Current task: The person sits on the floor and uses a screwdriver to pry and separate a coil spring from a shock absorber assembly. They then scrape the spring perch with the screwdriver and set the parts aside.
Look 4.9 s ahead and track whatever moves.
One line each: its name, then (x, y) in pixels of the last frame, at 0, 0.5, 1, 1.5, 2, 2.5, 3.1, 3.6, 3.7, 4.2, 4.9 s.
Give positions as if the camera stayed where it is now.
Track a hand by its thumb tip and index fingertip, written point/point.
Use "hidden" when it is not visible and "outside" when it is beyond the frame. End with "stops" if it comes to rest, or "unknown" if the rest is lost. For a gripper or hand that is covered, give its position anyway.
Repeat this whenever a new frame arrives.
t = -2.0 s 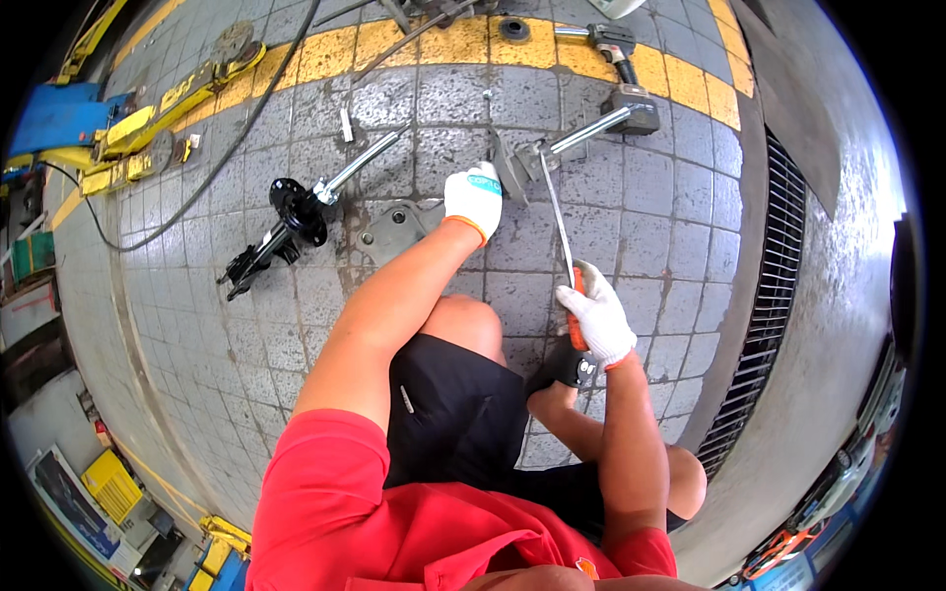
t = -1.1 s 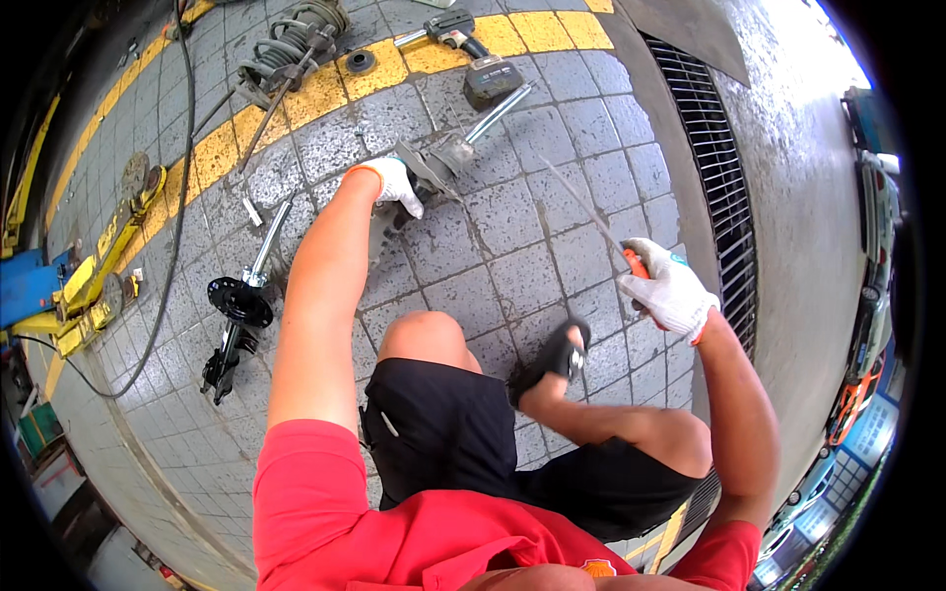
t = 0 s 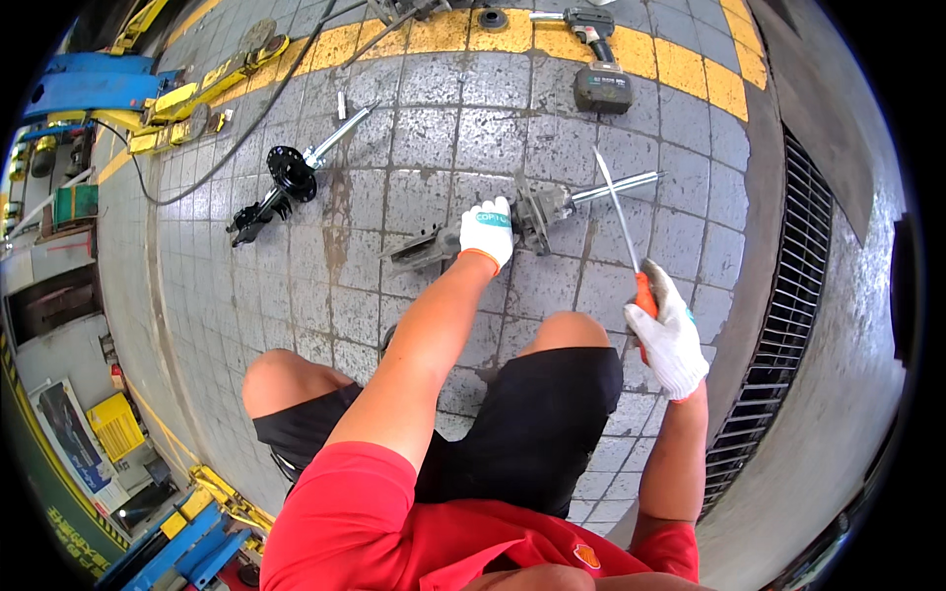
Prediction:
worn gray shock absorber strut: (529, 216) (525, 211) (543, 213) (584, 215) (578, 221) (586, 231) (588, 246) (586, 243) (584, 240) (584, 233) (573, 231)
orange-handled screwdriver: (636, 266) (648, 273) (593, 310) (646, 294) (620, 302) (631, 316) (617, 337) (613, 340) (616, 334) (625, 325) (636, 329)
left hand: (512, 230)/(496, 206) (512, 233)/(493, 201) (535, 236)/(515, 210) (577, 241)/(555, 214) (569, 243)/(547, 220) (575, 248)/(553, 227) (575, 258)/(557, 236) (573, 261)/(555, 237) (573, 260)/(555, 237) (576, 251)/(556, 228) (565, 248)/(558, 214)
right hand: (631, 309)/(647, 266) (653, 319)/(664, 278) (603, 341)/(616, 310) (661, 312)/(656, 291) (641, 301)/(637, 291) (649, 308)/(637, 312) (638, 330)/(627, 331) (633, 333)/(623, 331) (637, 328)/(627, 328) (652, 333)/(637, 325) (674, 355)/(664, 330)

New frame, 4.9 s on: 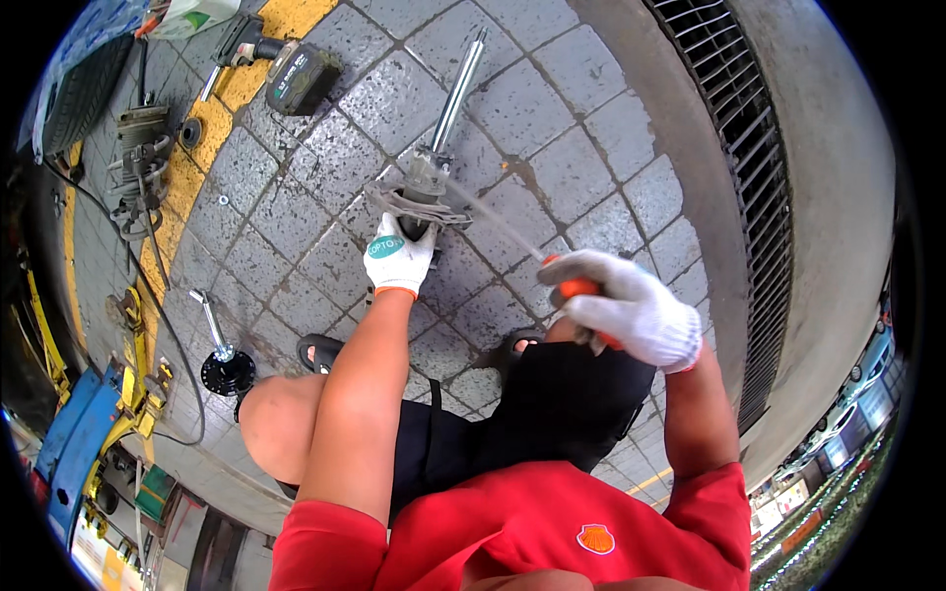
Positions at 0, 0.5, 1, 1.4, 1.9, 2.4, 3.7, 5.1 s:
worn gray shock absorber strut: (420, 204) (417, 203) (372, 262) (308, 282) (320, 286) (271, 383) (288, 355) (289, 336)
orange-handled screwdriver: (541, 259) (600, 169) (609, 149) (614, 133) (652, 80) (690, 26) stops
left hand: (428, 226)/(394, 207) (433, 224)/(396, 205) (390, 272)/(367, 236) (270, 297)/(277, 256) (324, 284)/(300, 244) (350, 258)/(305, 228) (341, 254)/(328, 229) (302, 333)/(243, 309)
right hand: (575, 301)/(550, 270) (586, 202)/(589, 176) (597, 187)/(597, 168) (599, 186)/(602, 159) (144, 470)/(96, 391) unknown

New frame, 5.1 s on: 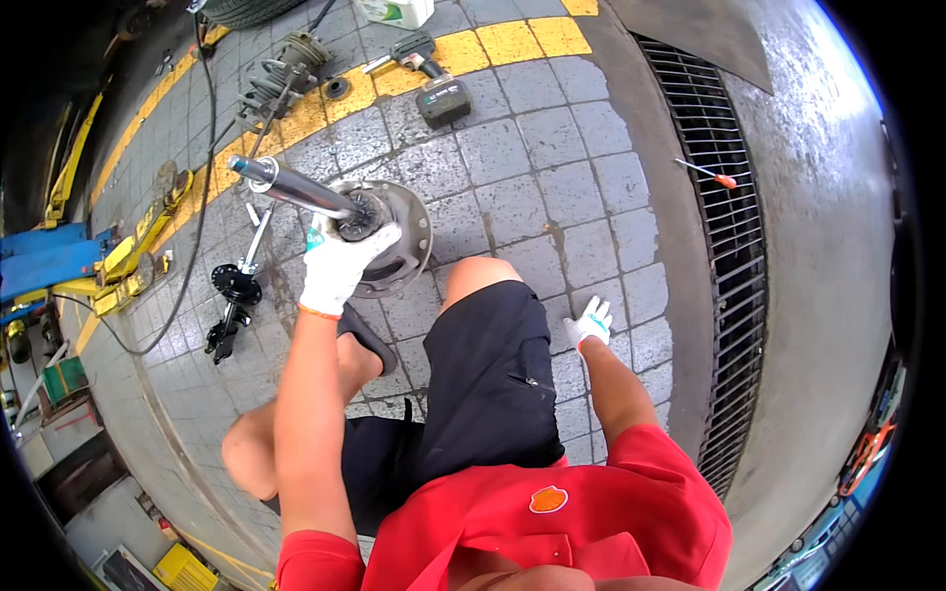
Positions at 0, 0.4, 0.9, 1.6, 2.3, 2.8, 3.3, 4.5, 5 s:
worn gray shock absorber strut: (377, 233) (380, 227) (349, 234) (322, 223) (359, 218) (395, 207) (410, 205) (414, 218) (421, 215)
left hand: (393, 232)/(353, 199) (397, 224)/(356, 185) (365, 236)/(353, 201) (299, 195)/(303, 194) (317, 166)/(333, 175) (393, 227)/(394, 210) (406, 227)/(392, 206) (424, 227)/(401, 225) (434, 222)/(400, 217)
right hand: (566, 323)/(598, 298) (577, 251)/(585, 245) (380, 191)/(389, 179) (351, 197)/(354, 179) (363, 220)/(387, 189) (405, 202)/(433, 192) (564, 284)/(572, 276) (672, 316)/(682, 316) (705, 228)/(715, 223)

